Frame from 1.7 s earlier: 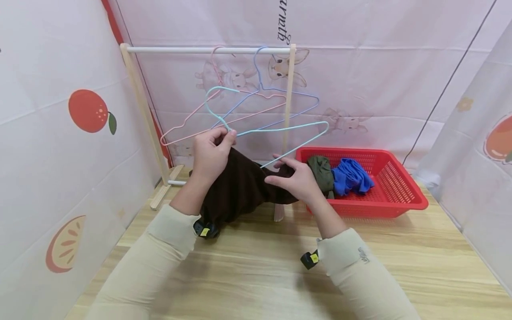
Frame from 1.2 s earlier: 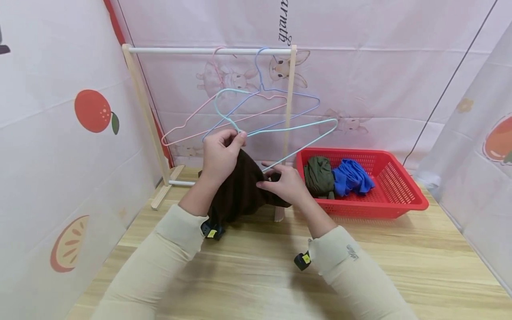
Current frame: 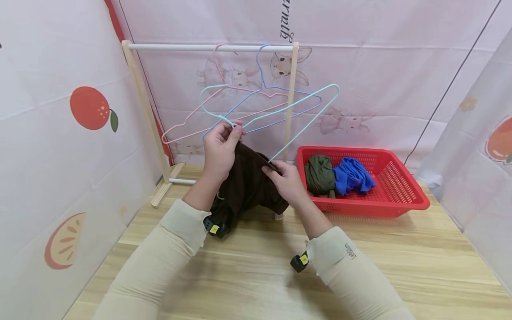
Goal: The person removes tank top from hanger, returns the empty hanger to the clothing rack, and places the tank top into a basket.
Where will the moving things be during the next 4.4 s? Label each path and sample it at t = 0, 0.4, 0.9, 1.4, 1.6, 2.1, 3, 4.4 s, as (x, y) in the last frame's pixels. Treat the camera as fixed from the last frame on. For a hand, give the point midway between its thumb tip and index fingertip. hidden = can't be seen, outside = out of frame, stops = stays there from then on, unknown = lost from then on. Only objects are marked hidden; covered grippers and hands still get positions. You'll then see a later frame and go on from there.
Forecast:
light teal wire hanger: (252, 140) (252, 140) (252, 140) (253, 140) (253, 137) (253, 134) (246, 129) (134, 112)
dark brown tank top: (246, 185) (247, 185) (246, 187) (245, 191) (246, 198) (244, 202) (243, 212) (241, 211)
left hand: (239, 125) (237, 125) (236, 123) (236, 123) (237, 122) (237, 118) (225, 110) (117, 84)
right hand: (259, 168) (261, 165) (264, 165) (263, 165) (263, 165) (259, 169) (252, 187) (253, 188)

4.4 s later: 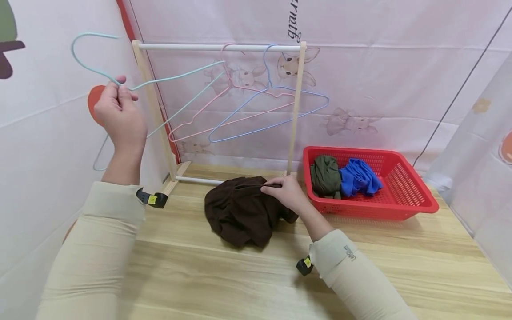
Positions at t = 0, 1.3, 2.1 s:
light teal wire hanger: (142, 111) (177, 101) (191, 108)
left hand: (127, 83) (171, 75) (186, 81)

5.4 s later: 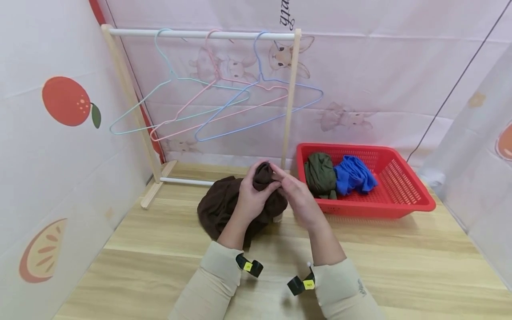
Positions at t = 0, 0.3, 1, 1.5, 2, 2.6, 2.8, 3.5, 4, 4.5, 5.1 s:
dark brown tank top: (242, 203) (240, 202) (240, 197) (259, 198) (268, 201) (277, 199) (282, 198) (285, 197) (284, 197) (279, 198) (276, 197)
left hand: (270, 172) (262, 167) (255, 160) (256, 160) (253, 164) (265, 171) (272, 174) (290, 184) (286, 186) (280, 184) (276, 181)
right hand: (272, 172) (274, 174) (246, 203) (261, 191) (277, 179) (288, 171) (291, 170) (291, 170) (284, 177) (274, 179) (276, 182)

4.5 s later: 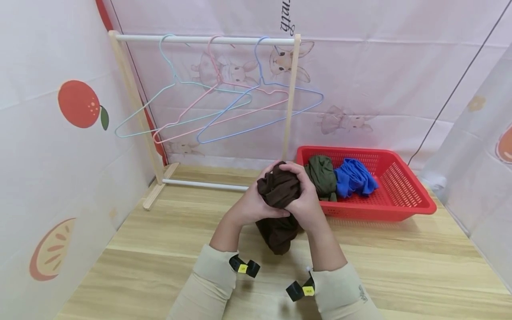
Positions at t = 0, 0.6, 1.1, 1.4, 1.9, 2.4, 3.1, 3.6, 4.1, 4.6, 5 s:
dark brown tank top: (279, 199) (276, 198) (271, 193) (262, 185) (259, 181) (260, 183) (259, 183) (258, 181) (260, 178) (272, 178) (271, 176)
left hand: (280, 186) (276, 183) (270, 175) (258, 166) (255, 167) (257, 172) (246, 172) (241, 174) (244, 168) (258, 170) (263, 173)
right hand: (274, 180) (275, 183) (271, 176) (268, 179) (263, 185) (259, 190) (257, 198) (271, 183) (283, 176) (278, 175) (262, 183)

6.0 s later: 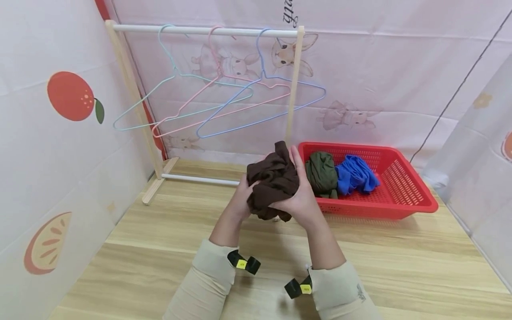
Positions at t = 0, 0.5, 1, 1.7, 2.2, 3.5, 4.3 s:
dark brown tank top: (273, 182) (278, 185) (281, 182) (281, 179) (282, 180) (292, 184) (297, 183)
left hand: (267, 165) (266, 167) (265, 163) (277, 172) (274, 176) (281, 170) (282, 169)
right hand: (276, 171) (278, 171) (285, 171) (286, 166) (291, 162) (293, 167) (299, 167)

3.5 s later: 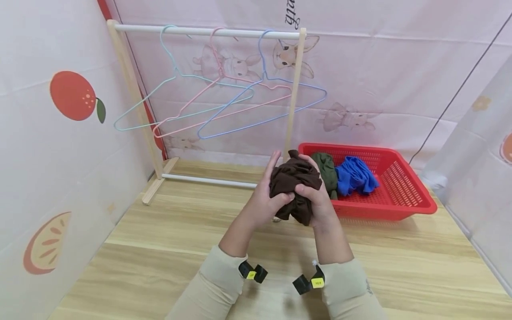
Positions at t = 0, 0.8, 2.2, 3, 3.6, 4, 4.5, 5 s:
dark brown tank top: (294, 185) (298, 184) (372, 171) (397, 169) (384, 169) (378, 171) (375, 171) (375, 174)
left hand: (283, 171) (284, 170) (338, 185) (338, 191) stops
right hand: (294, 169) (300, 168) (366, 159) (391, 155) (377, 158) (374, 161) (365, 169) (359, 170)

